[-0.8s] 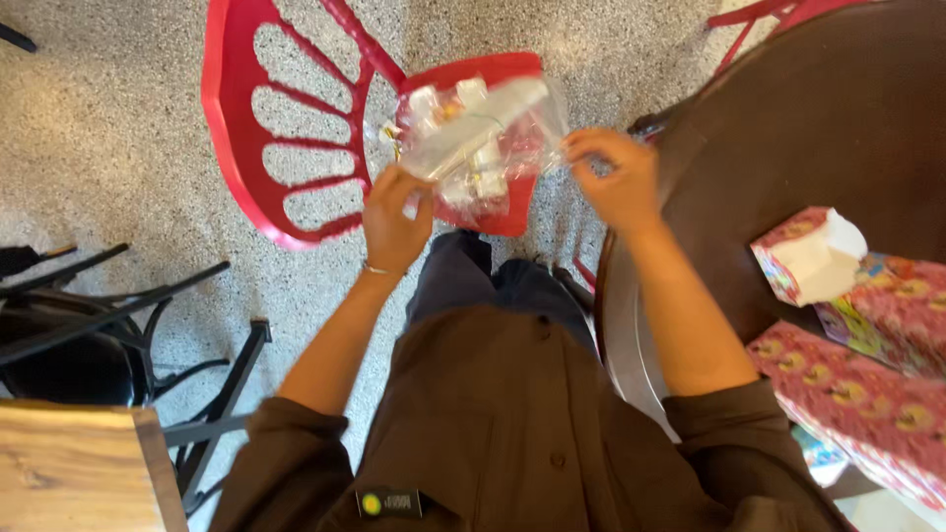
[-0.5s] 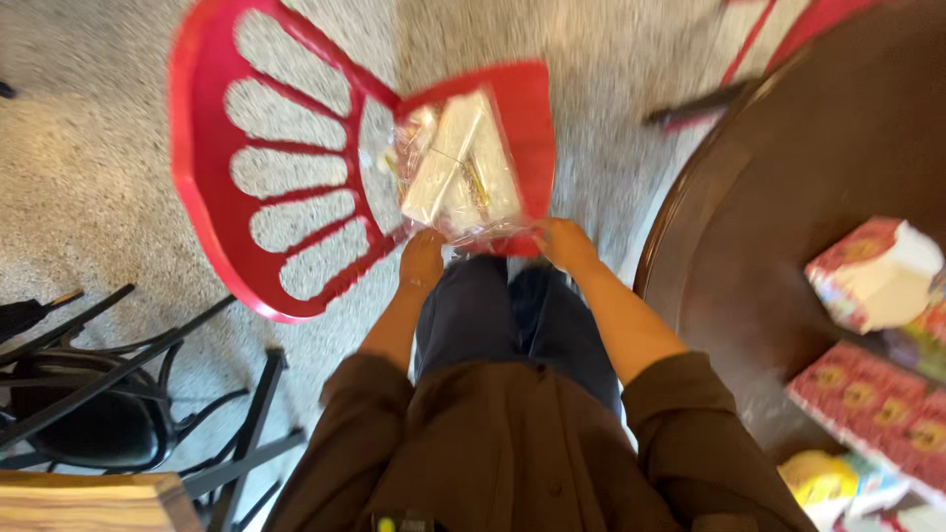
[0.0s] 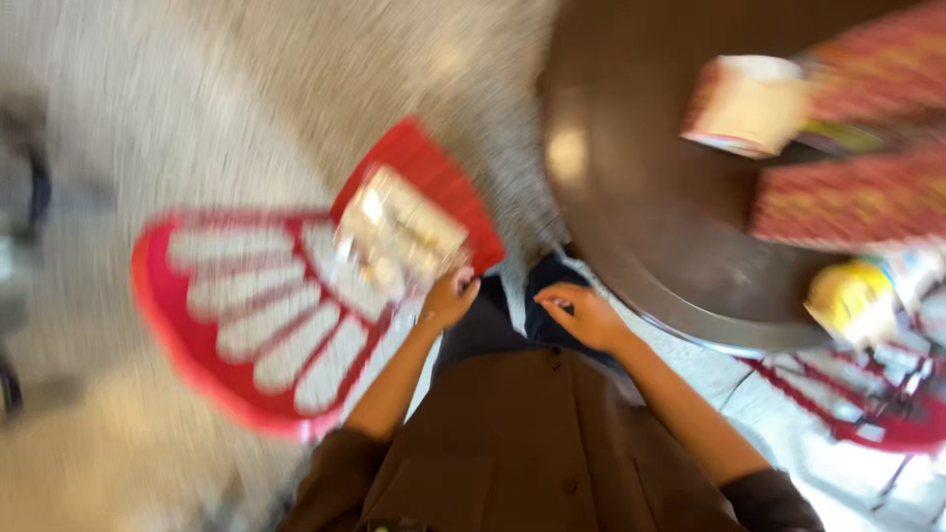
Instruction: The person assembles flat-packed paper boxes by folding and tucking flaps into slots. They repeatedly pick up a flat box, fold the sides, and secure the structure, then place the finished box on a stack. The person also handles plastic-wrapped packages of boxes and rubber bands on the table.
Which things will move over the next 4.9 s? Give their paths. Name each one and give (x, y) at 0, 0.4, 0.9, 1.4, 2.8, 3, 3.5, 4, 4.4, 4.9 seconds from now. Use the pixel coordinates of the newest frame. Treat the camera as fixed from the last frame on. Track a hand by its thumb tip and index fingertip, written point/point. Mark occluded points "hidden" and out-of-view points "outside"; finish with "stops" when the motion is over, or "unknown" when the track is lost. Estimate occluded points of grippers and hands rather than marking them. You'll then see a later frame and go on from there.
stack of flat blue and yellow boxes: (872, 293) (872, 293) (896, 263) (936, 283) outside outside outside outside stops
single blue and yellow paper box: hidden hidden hidden hidden hidden hidden hidden hidden (939, 234) (917, 237)
left hand: (478, 286)/(473, 277) (642, 285)/(642, 278) (834, 278)/(801, 250) (870, 304)/(857, 275) outside outside (816, 267)/(805, 233) (746, 286)/(737, 274) (835, 310)/(873, 261) (850, 301)/(879, 259)
right hand: (549, 310)/(544, 303) (848, 328)/(857, 322) (856, 280)/(882, 290) (891, 295)/(860, 286) outside outside (895, 264)/outside (891, 279)/(926, 279) (926, 286)/(909, 283) (885, 290)/(872, 284)

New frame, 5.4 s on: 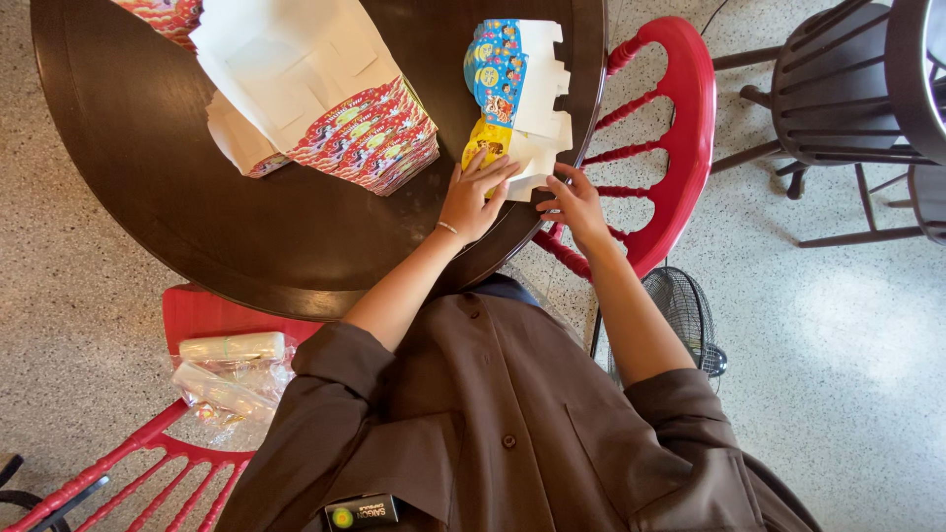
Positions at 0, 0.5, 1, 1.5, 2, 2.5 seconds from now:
single blue and yellow paper box: (517, 115) (554, 162) (472, 255) (419, 267) (350, 259) (323, 289)
left hand: (507, 181)/(519, 165) (466, 226)/(480, 204) (401, 341)/(413, 330) (353, 343)/(370, 325) (310, 332)/(308, 310) (295, 300)/(252, 277)
right hand: (553, 178)/(556, 166) (574, 168)/(577, 156) (490, 223)/(464, 213) (421, 240)/(408, 233) (358, 289)/(360, 258) (363, 306)/(341, 250)

